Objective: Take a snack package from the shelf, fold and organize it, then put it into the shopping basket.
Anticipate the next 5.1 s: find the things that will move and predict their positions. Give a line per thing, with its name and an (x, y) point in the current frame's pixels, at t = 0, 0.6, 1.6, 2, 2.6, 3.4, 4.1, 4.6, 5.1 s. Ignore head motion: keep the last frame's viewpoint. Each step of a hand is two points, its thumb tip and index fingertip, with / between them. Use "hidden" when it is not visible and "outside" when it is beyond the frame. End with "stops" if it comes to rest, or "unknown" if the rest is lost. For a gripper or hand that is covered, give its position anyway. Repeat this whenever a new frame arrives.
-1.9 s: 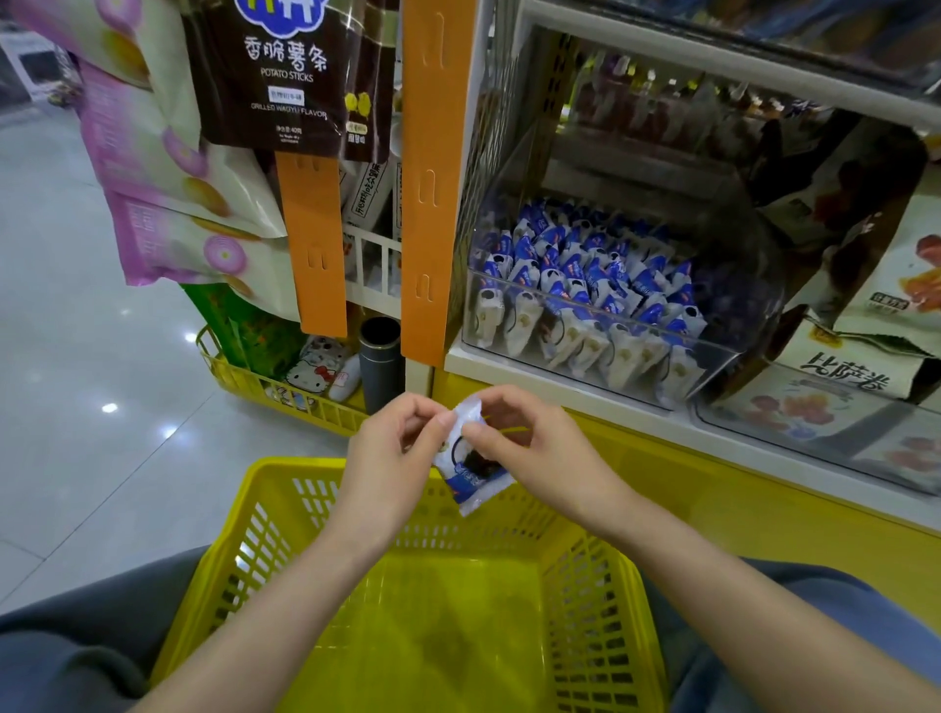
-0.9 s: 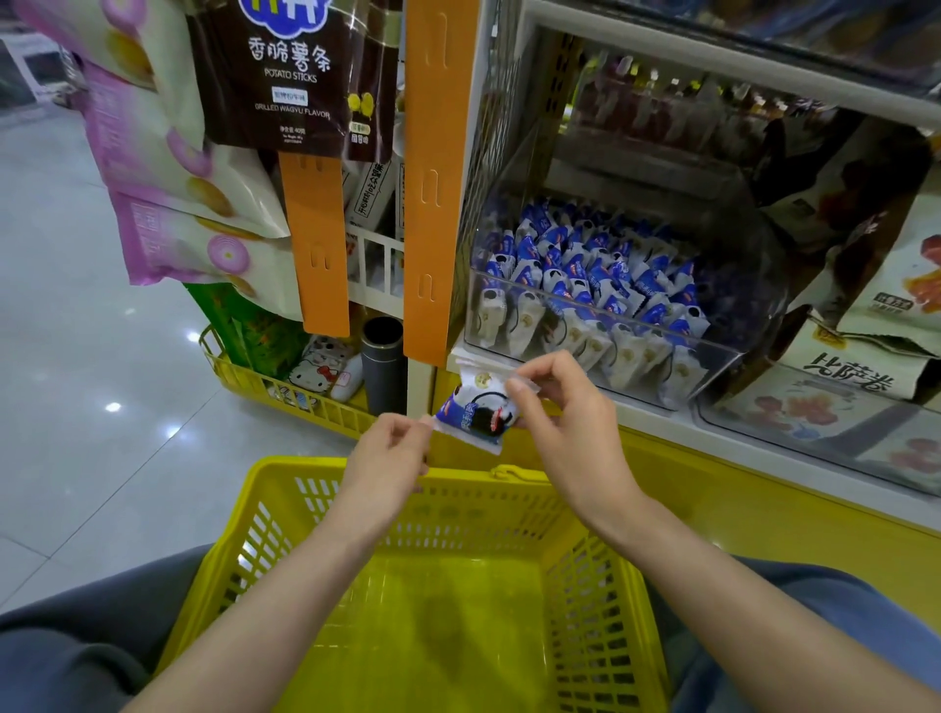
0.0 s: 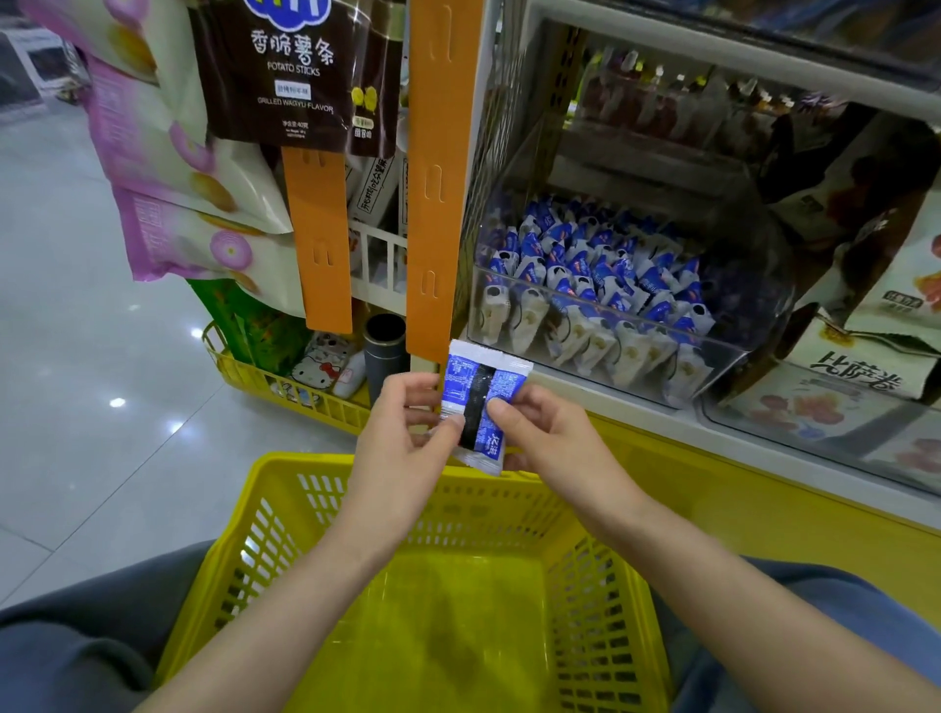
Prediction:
blue and white cookie packet: (481, 404) (480, 425) (468, 402) (480, 406) (451, 372) (441, 378) (503, 372) (577, 269) (545, 312)
blue and white cookie packet: hidden hidden hidden hidden hidden (567, 214) (466, 429) (456, 414) (453, 401)
left hand: (462, 410)/(457, 379) (460, 430)/(451, 424) (476, 415)/(485, 390) (493, 406)/(493, 380) (464, 371)/(464, 358) (442, 367)/(450, 369) (499, 412)/(504, 367) (475, 384)/(483, 366) (469, 374)/(469, 344)
right hand: (489, 403)/(476, 397) (459, 433)/(478, 415) (498, 384)/(499, 367) (504, 376)/(496, 402) (563, 269)/(567, 272) (600, 181)/(596, 183) (504, 366)/(483, 366) (579, 247)/(602, 233) (536, 278)/(555, 283)

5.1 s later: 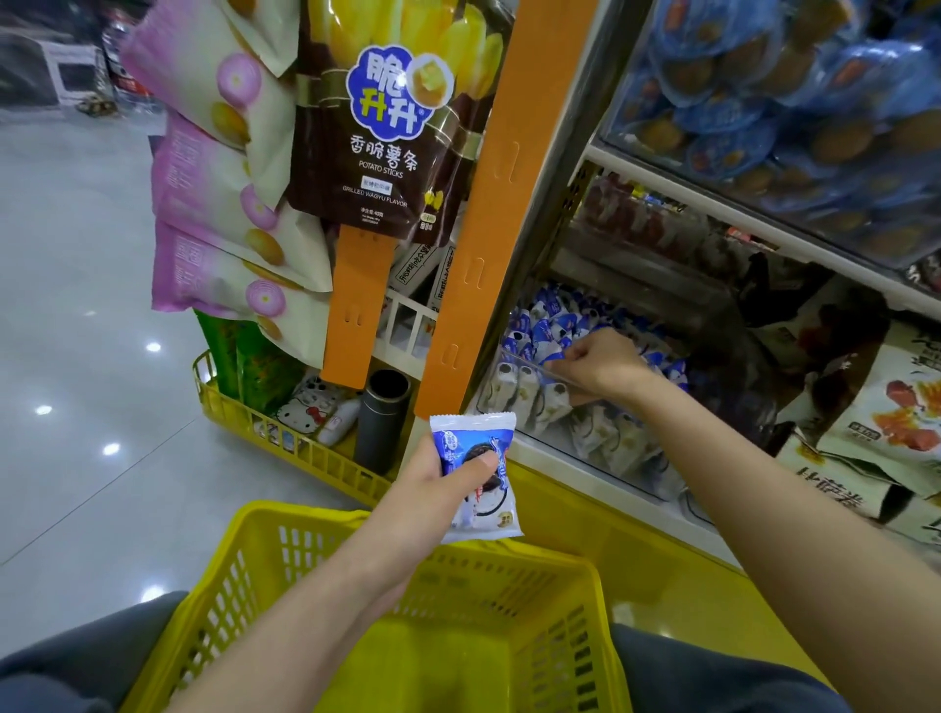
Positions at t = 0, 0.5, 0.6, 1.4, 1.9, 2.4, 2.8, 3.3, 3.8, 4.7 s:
blue and white cookie packet: (476, 476) (478, 479) (483, 486) (473, 554) (485, 490) (490, 535) (489, 541) (478, 467) (492, 483) (481, 512)
left hand: (496, 453)/(495, 422) (494, 454)/(491, 429) (498, 466)/(499, 437) (478, 478)/(483, 498) (456, 470)/(458, 467) (469, 483)/(478, 496) (471, 475)/(473, 508) (446, 446)/(492, 481) (487, 491)/(493, 458) (470, 491)/(478, 484)
right hand: (547, 362)/(566, 369) (559, 344)/(548, 335) (526, 394)/(512, 390) (485, 502)/(486, 504) (510, 508)/(512, 487) (486, 486)/(481, 490) (488, 491)/(485, 495) (511, 484)/(505, 483) (508, 478)/(492, 478) (470, 514)/(479, 468)

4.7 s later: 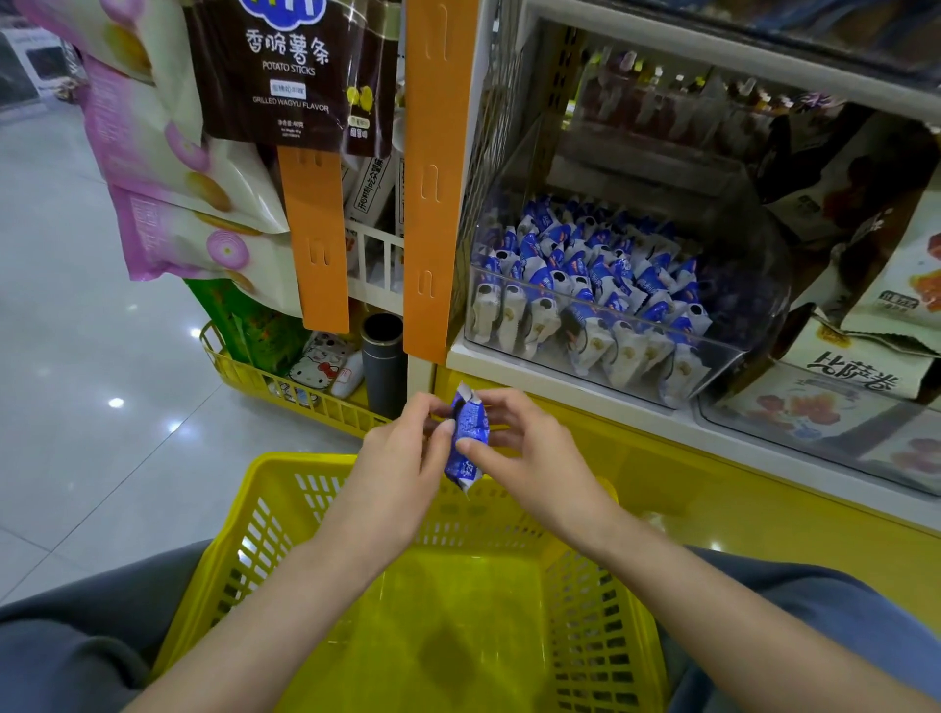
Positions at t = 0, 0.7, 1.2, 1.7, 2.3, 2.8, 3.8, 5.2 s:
blue and white cookie packet: (466, 438) (467, 429) (465, 432) (468, 394) (459, 373) (483, 414) (611, 221) hidden
blue and white cookie packet: hidden hidden hidden hidden (586, 244) (521, 403) (440, 386) (466, 416)
left hand: (452, 418)/(462, 411) (448, 394)/(479, 411) (477, 425)/(474, 397) (478, 386)/(476, 366) (464, 374)/(450, 351) (483, 396)/(481, 377) (432, 361)/(434, 353) (461, 388)/(473, 383)
right hand: (454, 441)/(461, 395) (479, 407)/(466, 396) (493, 377)/(495, 342) (569, 301)/(576, 276) (613, 196)/(604, 203) (541, 360)/(533, 371) (621, 213)/(634, 209) (478, 375)/(468, 381)

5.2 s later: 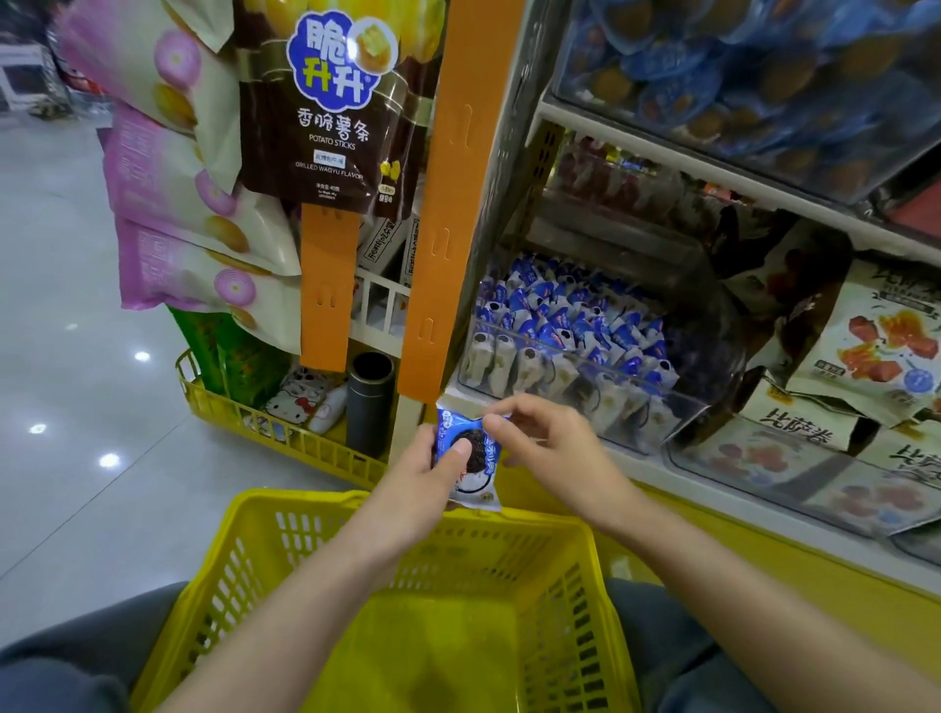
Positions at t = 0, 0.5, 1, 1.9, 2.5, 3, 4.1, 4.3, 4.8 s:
blue and white cookie packet: (469, 457) (474, 479) (468, 479) (481, 512) (480, 517) (490, 452) (481, 465) stops
left hand: (464, 431)/(476, 426) (467, 436)/(477, 444) (466, 446)/(472, 461) (462, 469)/(474, 472) (468, 459)/(477, 477) (453, 448)/(482, 468) (489, 474)/(476, 445) (479, 472)/(480, 450) (463, 469)/(472, 454)
right hand: (481, 419)/(472, 425) (479, 427)/(477, 445) (482, 433)/(479, 445) (454, 503)/(460, 472) (470, 471)/(475, 476) (513, 429)/(510, 432) (483, 456)/(487, 459) (484, 459)/(491, 457) (464, 475)/(478, 445)

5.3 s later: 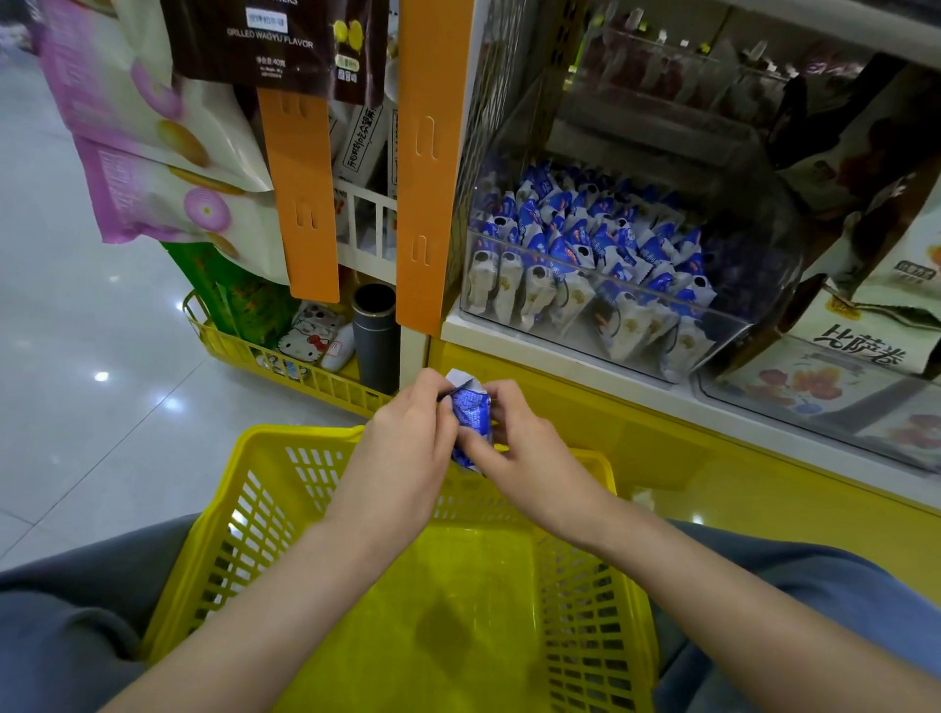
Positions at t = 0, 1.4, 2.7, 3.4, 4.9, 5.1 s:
blue and white cookie packet: (469, 419) (489, 371) (481, 348) (495, 377) (625, 279) (619, 291)
blue and white cookie packet: hidden hidden (626, 193) (475, 370) (462, 371) (466, 372)
left hand: (453, 393)/(460, 395) (490, 365)/(490, 348) (473, 339)/(480, 327) (492, 368)/(506, 369) (464, 341)/(455, 331) (469, 345)/(462, 338)
right hand: (447, 425)/(456, 393) (618, 251)/(606, 228) (645, 157)/(634, 143) (525, 345)/(511, 337) (600, 266)/(627, 263) (592, 281)/(623, 274)

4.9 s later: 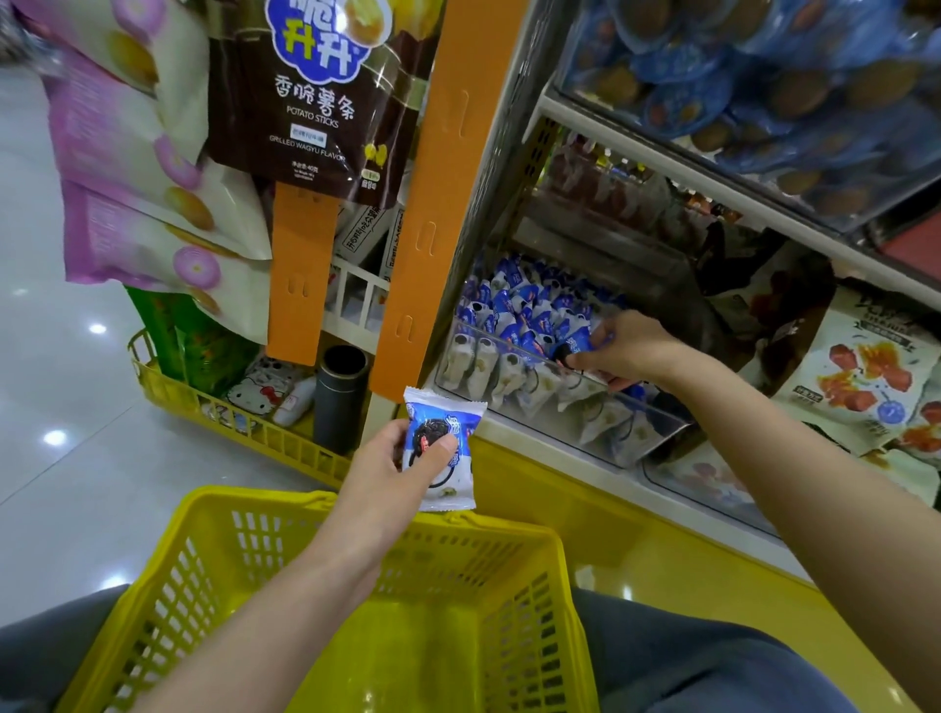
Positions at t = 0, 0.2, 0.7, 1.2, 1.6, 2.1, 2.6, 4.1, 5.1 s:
blue and white cookie packet: (440, 450) (444, 451) (447, 457) (456, 473) (443, 510) (460, 489) (443, 480) (418, 461) (465, 467)
left hand: (446, 423)/(435, 410) (450, 427)/(441, 417) (455, 433)/(443, 421) (462, 451)/(463, 439) (446, 452)/(448, 471) (460, 464)/(452, 472) (419, 441)/(433, 452) (419, 438)/(435, 438) (459, 482)/(454, 424)
right hand: (563, 358)/(586, 356) (556, 370)/(583, 367) (549, 361)/(551, 356) (478, 432)/(465, 436) (452, 462)/(448, 475) (480, 444)/(478, 456) (457, 529)/(458, 491) (450, 489)/(443, 481) (456, 468)/(464, 442)

